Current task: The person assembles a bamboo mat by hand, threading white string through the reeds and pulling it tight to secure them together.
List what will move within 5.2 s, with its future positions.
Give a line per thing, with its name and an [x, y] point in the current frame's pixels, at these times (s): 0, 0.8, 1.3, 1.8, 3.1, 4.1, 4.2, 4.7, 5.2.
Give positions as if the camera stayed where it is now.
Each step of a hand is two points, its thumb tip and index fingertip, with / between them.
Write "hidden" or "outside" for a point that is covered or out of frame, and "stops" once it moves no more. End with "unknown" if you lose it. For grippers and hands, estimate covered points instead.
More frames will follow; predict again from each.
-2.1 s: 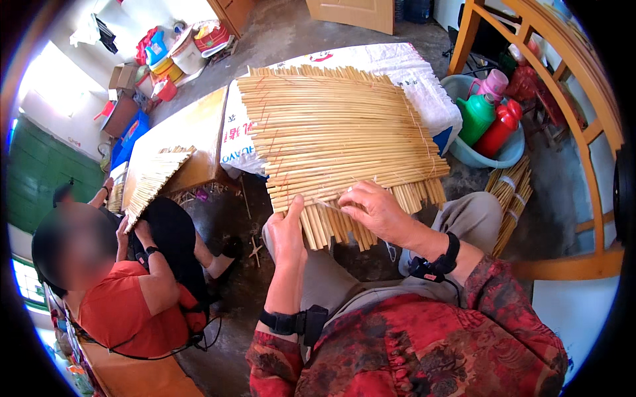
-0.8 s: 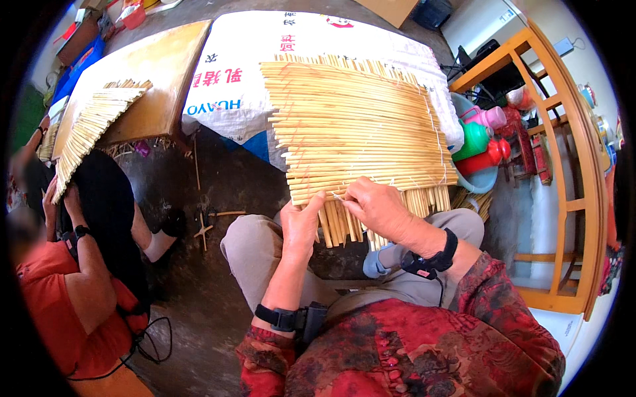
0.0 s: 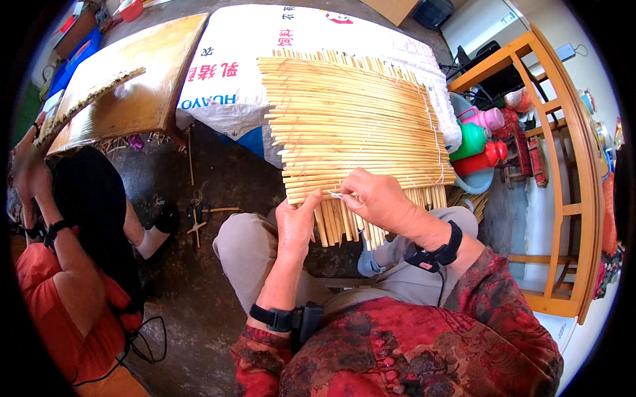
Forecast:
white string: [337, 196] [349, 196] [345, 200] [348, 191] [341, 192] [360, 201] [366, 204] [376, 168] [379, 167]
left hand: [318, 191]/[317, 185] [318, 192]/[317, 185] [315, 192]/[314, 184] [318, 192]/[318, 186] [317, 194]/[317, 187] [320, 194]/[319, 188] [318, 195]/[318, 189] [313, 196]/[311, 188] [305, 196]/[302, 187]
right hand: [347, 196]/[348, 192] [365, 192]/[365, 195] [367, 205]/[366, 197] [358, 191]/[358, 186] [349, 178]/[352, 187] [395, 161]/[389, 180] [408, 141]/[399, 163] [404, 146]/[402, 152] [421, 148]/[420, 146]

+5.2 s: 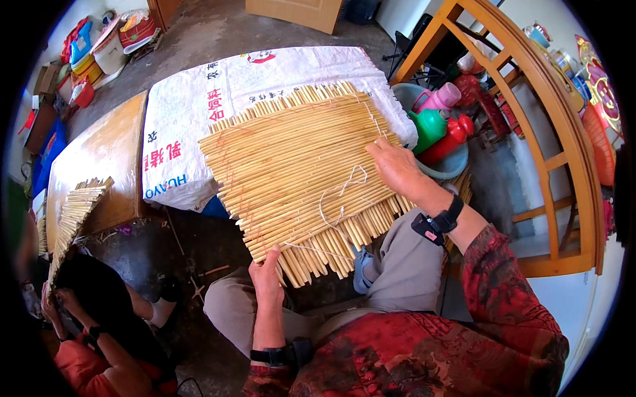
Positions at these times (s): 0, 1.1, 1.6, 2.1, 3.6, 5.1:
bamboo reed mat: [304, 175] [303, 175] [322, 177] [338, 223] [291, 259] [299, 269]
white string: [336, 197] [332, 212] [329, 259] [338, 324] [309, 350] [315, 348]
thin metal needle: hidden [349, 186] [346, 237] [332, 308] [303, 347] [311, 348]
left hand: [274, 247]/[270, 238] [274, 243]/[270, 233] [285, 269]/[274, 250] [309, 339]/[292, 323] [288, 354]/[270, 336] [297, 357]/[282, 341]
right hand: [372, 164]/[371, 162] [358, 200]/[359, 199] [357, 245]/[357, 240] [352, 310]/[343, 302] [328, 346]/[318, 342] [338, 346]/[327, 344]

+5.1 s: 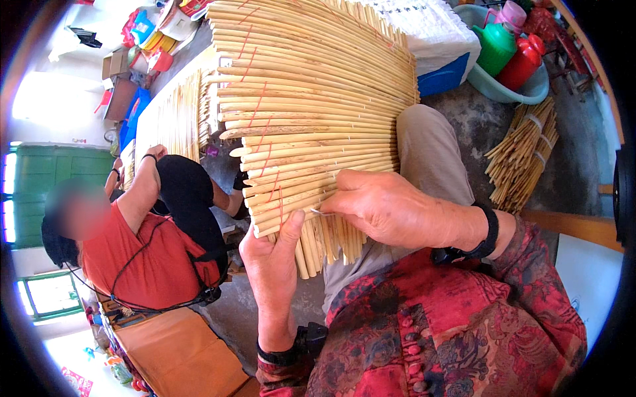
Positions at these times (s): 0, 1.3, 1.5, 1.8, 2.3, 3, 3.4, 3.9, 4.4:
bamboo reed mat: [310, 119] [321, 112] [320, 111] [324, 106] [319, 109] [351, 95] [421, 116] [429, 126] [439, 130]
left hand: [296, 212]/[289, 195] [328, 207]/[313, 215] [328, 207]/[313, 214] [327, 207]/[314, 212] [317, 208]/[306, 203] [372, 243]/[347, 216] [403, 252]/[397, 224] [394, 250]/[391, 225] [400, 248]/[397, 229]
right hand: [345, 216]/[336, 213] [367, 215]/[341, 205] [366, 217]/[342, 208] [365, 214]/[341, 205] [347, 218]/[341, 210] [384, 218]/[380, 210] [445, 235]/[441, 202] [458, 238]/[451, 207] [466, 242]/[454, 215]

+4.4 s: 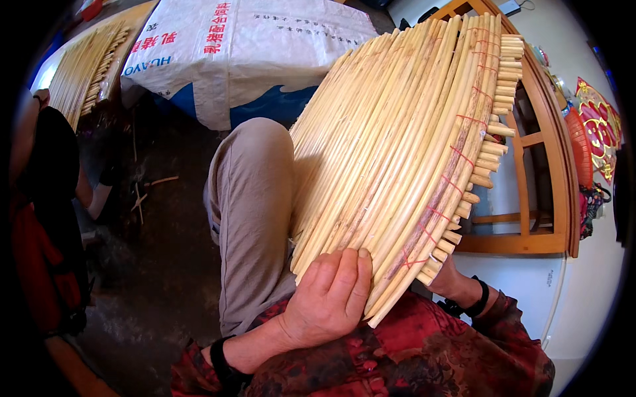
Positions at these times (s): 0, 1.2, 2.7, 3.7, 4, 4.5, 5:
bamboo reed mat: [397, 161] [395, 164] [352, 109] [332, 96] [331, 93] [326, 89] [339, 96]
left hand: [353, 274]/[359, 254] [352, 281]/[358, 251] [278, 319]/[267, 274] [290, 187]/[281, 173] [291, 190]/[276, 176] [289, 186]/[274, 173] [287, 181]/[277, 170]
right hand: [400, 262]/[394, 239] [391, 273]/[379, 255] [422, 188]/[403, 165] [383, 168]/[365, 157] [384, 196]/[361, 198] [367, 167]/[361, 157] [393, 217]/[381, 210]

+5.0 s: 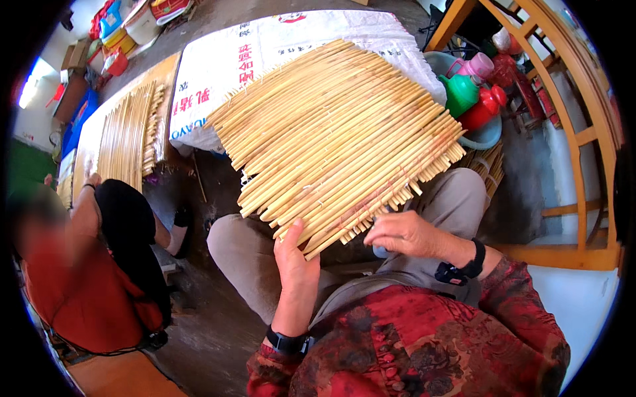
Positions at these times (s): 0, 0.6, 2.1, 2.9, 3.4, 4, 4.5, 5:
bamboo reed mat: [331, 142] [335, 105] [300, 80] [325, 86] [331, 100] [330, 123] [324, 126] [311, 127]
white string: hidden [295, 189] [260, 161] [316, 152] hidden hidden hidden hidden
left hand: [296, 219]/[294, 208] [239, 187]/[252, 167] [208, 159]/[233, 134] [229, 171]/[245, 149] [249, 182]/[260, 159] [280, 200]/[285, 178] [293, 202]/[297, 181] [296, 199]/[300, 185]
right hand: [376, 239]/[368, 234] [306, 187]/[294, 179] [263, 162]/[254, 160] [332, 125]/[314, 128] [329, 148]/[317, 155] [335, 179]/[327, 171] [334, 199]/[330, 182] [327, 184]/[327, 178]

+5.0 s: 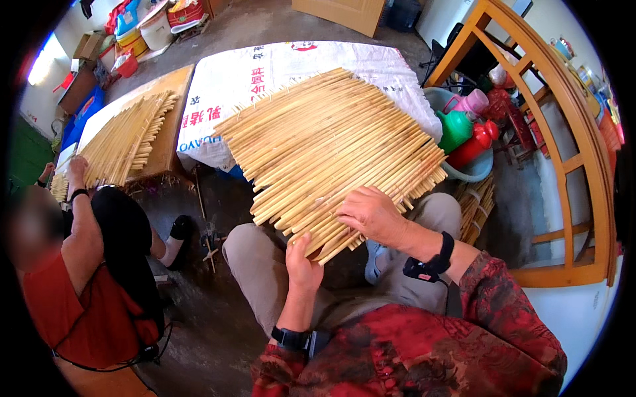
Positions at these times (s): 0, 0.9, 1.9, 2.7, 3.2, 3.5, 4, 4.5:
white string: hidden [330, 200] [353, 197] [376, 163] [380, 164] [383, 173] [344, 202] [344, 214]
thin metal needle: hidden hidden hidden hidden hidden hidden [324, 201] [331, 224]
left hand: [306, 234]/[310, 219] [307, 233]/[310, 220] [300, 232]/[304, 221] [301, 232]/[307, 222] [300, 232]/[304, 221] [305, 232]/[306, 220] [301, 231]/[303, 221] [305, 233]/[297, 226]
right hand: [342, 220]/[343, 213] [337, 221]/[340, 214] [368, 180]/[362, 174] [429, 99]/[425, 110] [422, 132]/[420, 124] [342, 215]/[338, 207] [341, 203]/[343, 215] [337, 234]/[348, 250]

